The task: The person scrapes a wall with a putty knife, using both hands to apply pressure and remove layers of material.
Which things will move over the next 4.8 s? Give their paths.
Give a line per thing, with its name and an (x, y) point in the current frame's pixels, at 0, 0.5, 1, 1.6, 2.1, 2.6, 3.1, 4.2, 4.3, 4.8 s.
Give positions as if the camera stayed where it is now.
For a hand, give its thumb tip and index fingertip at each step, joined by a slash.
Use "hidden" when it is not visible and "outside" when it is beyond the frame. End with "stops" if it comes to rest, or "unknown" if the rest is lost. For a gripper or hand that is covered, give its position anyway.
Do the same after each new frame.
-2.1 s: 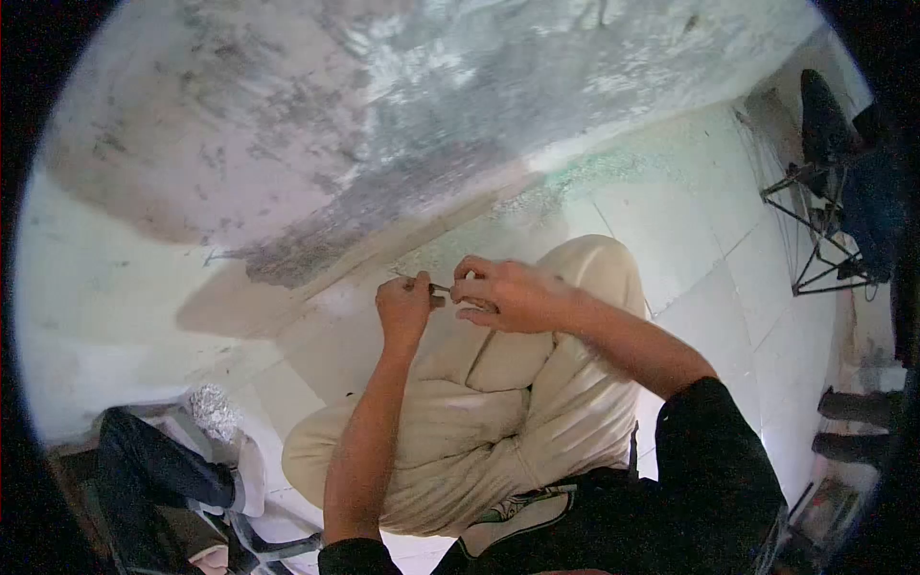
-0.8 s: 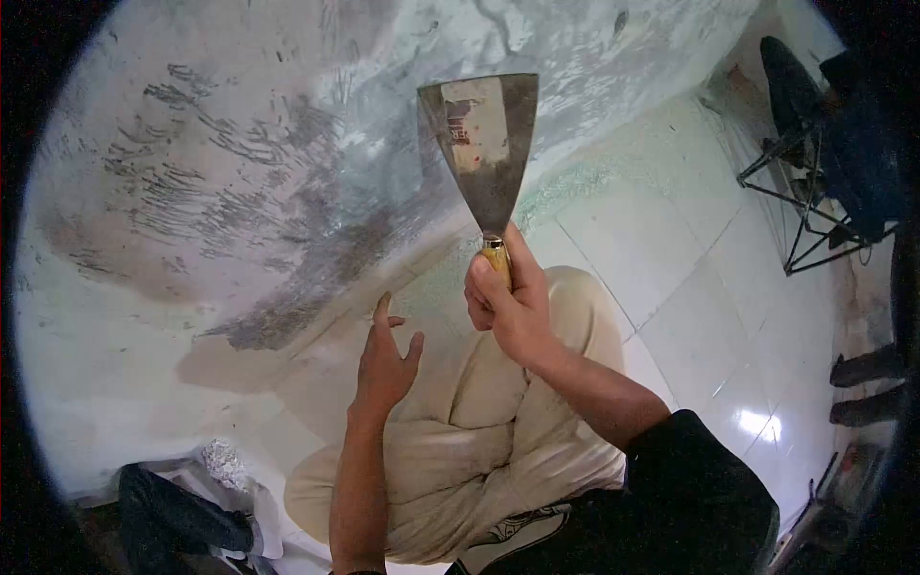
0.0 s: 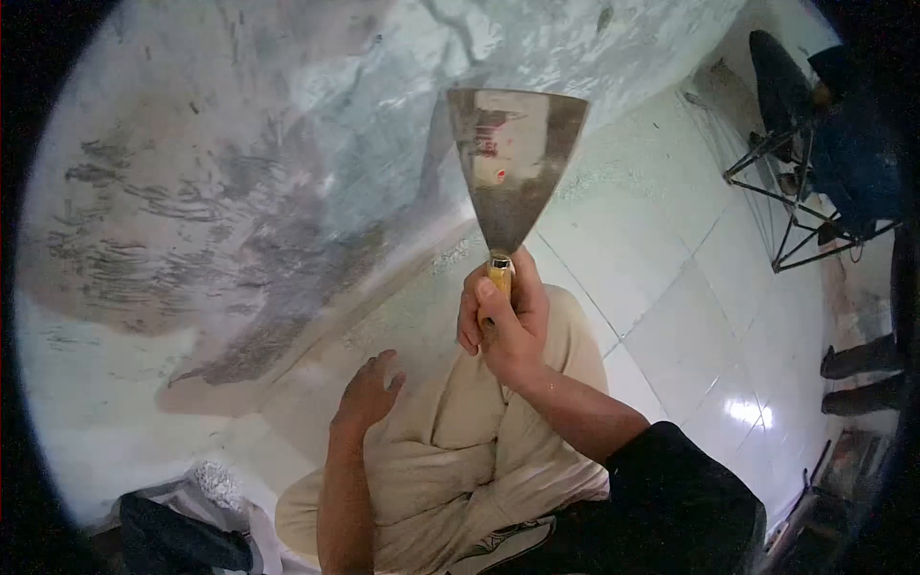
putty knife with yellow handle: (507, 201) (530, 188) (524, 189) (528, 193) (413, 333) (379, 318) (372, 319) (357, 323) (357, 320) (387, 344)
left hand: (402, 377)/(389, 353) (405, 380)/(396, 359) (405, 378)/(395, 357) (407, 374)/(397, 353) (403, 369)/(385, 339) (398, 331)/(382, 322) (408, 332)/(396, 320) (395, 327)/(393, 322) (393, 324)/(397, 318) (375, 333)/(391, 348)
right hand: (484, 275)/(480, 229) (532, 239)/(502, 235) (525, 231)/(494, 232) (534, 239)/(511, 253) (420, 334)/(418, 332) (389, 311)/(395, 325) (383, 308)/(391, 321) (367, 312)/(374, 320) (368, 310)/(374, 318) (394, 334)/(392, 354)

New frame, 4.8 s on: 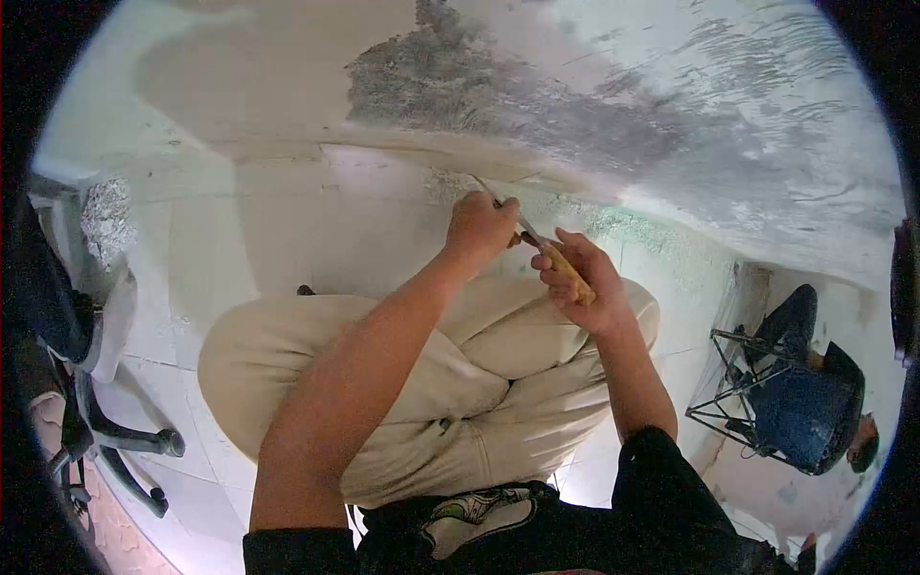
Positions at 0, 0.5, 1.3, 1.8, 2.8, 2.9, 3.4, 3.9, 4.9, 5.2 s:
putty knife with yellow handle: (526, 227) (549, 208) (549, 191) (557, 192) (528, 193) (535, 191) (528, 184) (504, 187) (543, 186) (544, 190)
left hand: (514, 205)/(507, 229) (529, 177)/(520, 200) (544, 178)/(523, 181) (539, 170)/(536, 191) (503, 178)/(498, 179) (511, 178)/(505, 174) (504, 182)/(495, 172) (491, 183)/(481, 180) (513, 162)/(510, 172) (517, 178)/(515, 187)
right hand: (562, 230)/(540, 242) (582, 246)/(575, 242) (608, 246)/(588, 258) (620, 244)/(594, 259) (578, 244)/(561, 256) (593, 251)/(570, 264) (608, 247)/(575, 258) (562, 237)/(558, 250) (582, 260)/(567, 258) (577, 255)/(564, 259)

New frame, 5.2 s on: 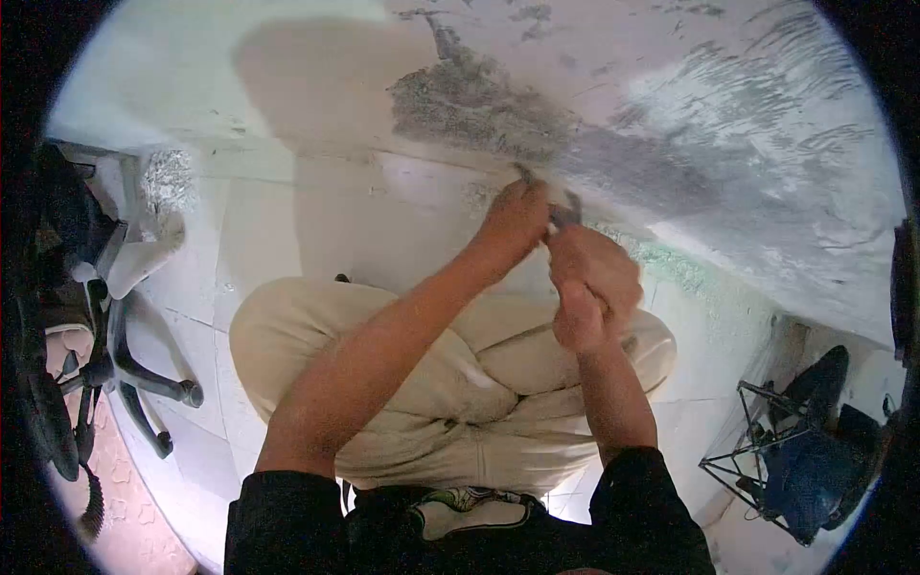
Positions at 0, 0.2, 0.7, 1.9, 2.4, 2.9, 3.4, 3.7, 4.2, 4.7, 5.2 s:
putty knife with yellow handle: (562, 216) (569, 222) (558, 220) (541, 212) (535, 222) (540, 217) (524, 219) (533, 259) (626, 265) (566, 251) (556, 261)
left hand: (544, 202)/(543, 210) (552, 205)/(548, 203) (534, 208)/(529, 201) (524, 181)/(529, 190) (519, 181)/(517, 188) (526, 184)/(518, 197) (517, 209)/(509, 195) (513, 224)/(505, 237) (495, 459)/(486, 444) (495, 452)/(494, 430) (538, 264)/(535, 253)
right hand: (572, 277)/(566, 281) (569, 307)/(563, 303) (569, 299)/(562, 296) (553, 285)/(550, 280) (515, 310)/(528, 303) (541, 296)/(548, 290) (513, 299)/(526, 298) (549, 317)/(555, 314) (639, 310)/(640, 318) (571, 299)/(577, 308) (566, 344)/(563, 336)

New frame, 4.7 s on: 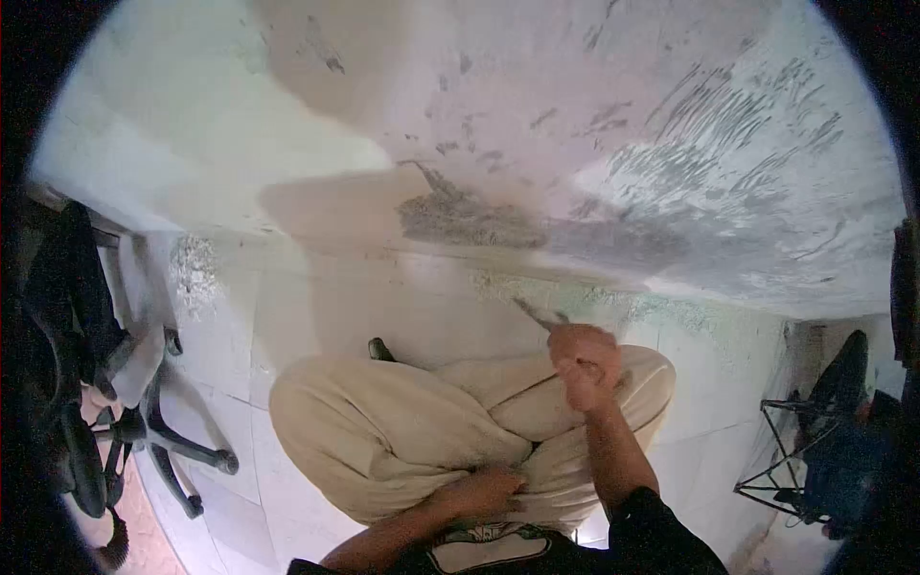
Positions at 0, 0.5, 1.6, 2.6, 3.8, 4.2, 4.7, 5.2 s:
putty knife with yellow handle: (553, 325) (539, 336) (532, 294) (500, 354) (520, 383) (526, 365) (532, 396) (515, 420)
left hand: (519, 505)/(517, 486) (530, 339)/(530, 329) (512, 273)/(516, 268) (502, 347)/(496, 323) (519, 382)/(508, 357) (541, 371)/(500, 334) (562, 414)/(499, 356) (529, 434)/(478, 386)
right hand: (561, 364)/(569, 370) (553, 401)/(554, 396) (536, 361)/(535, 359) (519, 417)/(508, 415) (541, 426)/(525, 424) (586, 448)/(566, 455) (607, 531)/(588, 517) (552, 531)/(543, 514)

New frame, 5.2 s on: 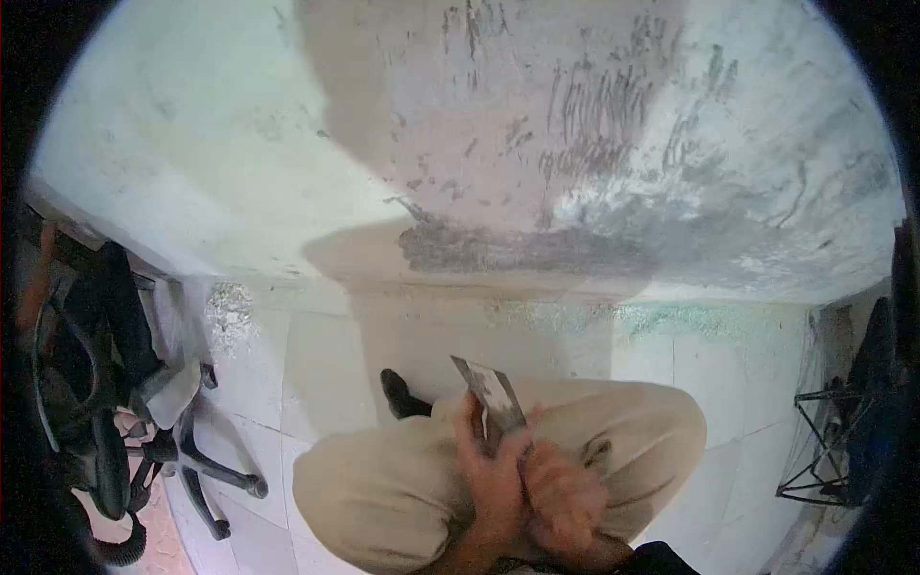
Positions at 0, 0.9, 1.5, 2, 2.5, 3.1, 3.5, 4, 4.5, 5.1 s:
putty knife with yellow handle: (507, 417) (509, 393) (515, 397) (513, 295) (492, 293) (502, 296) (501, 301) (510, 304) (502, 306) (515, 312)
left hand: (523, 431)/(477, 391) (532, 419)/(486, 373) (522, 406)/(505, 380) (528, 303)/(529, 297) (505, 301)/(508, 289) (504, 293)/(509, 297) (503, 298)/(511, 304) (506, 302)/(513, 306) (501, 301)/(506, 311) (512, 304)/(515, 308)
right hand: (544, 521)/(540, 510) (567, 505)/(558, 501) (525, 483)/(522, 471) (508, 362)/(523, 355) (485, 364)/(509, 363) (483, 372)/(504, 367) (521, 359)/(507, 370) (496, 381)/(504, 376) (489, 367)/(500, 366) (494, 387)/(511, 380)

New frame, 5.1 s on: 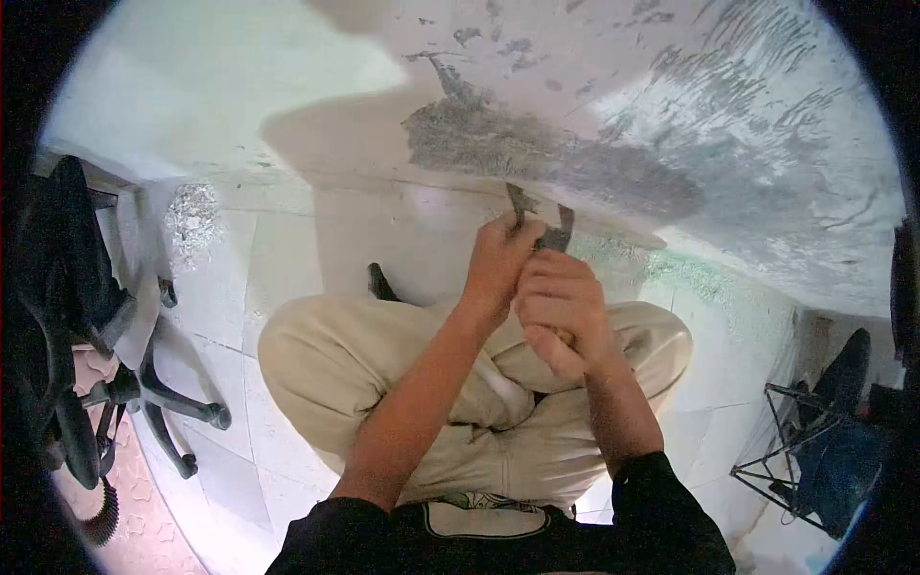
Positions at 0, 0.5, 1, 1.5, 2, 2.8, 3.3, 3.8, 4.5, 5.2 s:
putty knife with yellow handle: (548, 234) (561, 231) (570, 220) (561, 217) (528, 284) (526, 227) (527, 207) (519, 213) (533, 209) (555, 214)
left hand: (537, 223)/(536, 228) (559, 228)/(556, 238) (563, 232)/(564, 243) (559, 228)/(559, 234) (524, 283)/(528, 290) (524, 225)/(526, 242) (528, 211)/(528, 228) (521, 219)/(522, 233) (532, 212)/(520, 234) (556, 211)/(556, 231)
right hand: (524, 331)/(540, 321) (549, 305)/(563, 302) (576, 296)/(585, 292) (567, 289)/(577, 288) (511, 334)/(521, 326) (517, 305)/(529, 299) (523, 291)/(541, 283) (516, 275)/(527, 270) (534, 288)/(552, 279) (564, 286)/(582, 283)

